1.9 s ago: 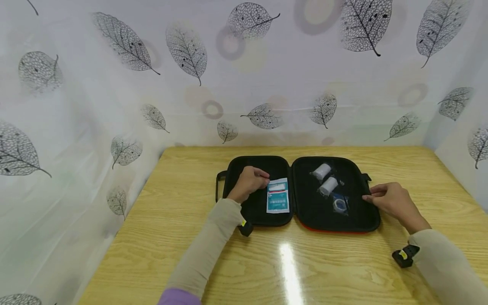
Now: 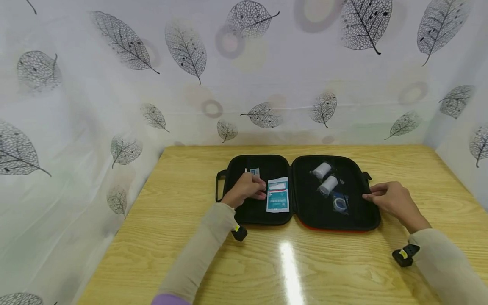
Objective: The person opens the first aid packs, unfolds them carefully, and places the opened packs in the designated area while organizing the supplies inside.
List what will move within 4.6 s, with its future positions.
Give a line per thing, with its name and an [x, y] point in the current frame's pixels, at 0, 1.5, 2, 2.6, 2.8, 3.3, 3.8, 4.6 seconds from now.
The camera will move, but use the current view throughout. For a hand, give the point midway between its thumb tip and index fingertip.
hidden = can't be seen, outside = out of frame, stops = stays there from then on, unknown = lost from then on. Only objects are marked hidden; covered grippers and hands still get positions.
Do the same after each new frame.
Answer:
teal and white bandage packet: [278, 195] [278, 195] [278, 194] [261, 187] [248, 186] [233, 187] [236, 190] [247, 197]
left hand: [265, 186] [267, 187] [270, 186] [253, 178] [241, 177] [225, 178] [228, 181] [239, 187]

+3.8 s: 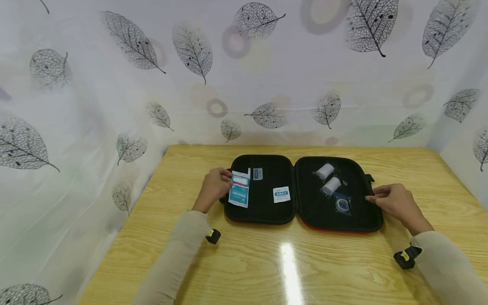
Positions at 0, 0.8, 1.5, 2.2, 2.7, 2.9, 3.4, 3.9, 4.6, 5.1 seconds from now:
teal and white bandage packet: [239, 189] [250, 196] [254, 200] [256, 204] stops
left hand: [232, 180] [242, 187] [243, 189] [262, 185] [271, 188] [273, 189] [278, 192] [280, 195] [280, 196] [270, 186]

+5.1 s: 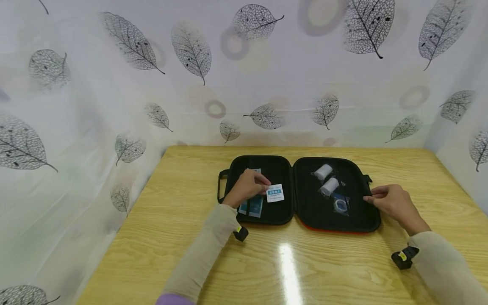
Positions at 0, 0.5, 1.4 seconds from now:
small white alcohol wipe sachet: [274, 193] [248, 180] [244, 182]
left hand: [269, 187] [242, 176] [238, 175]

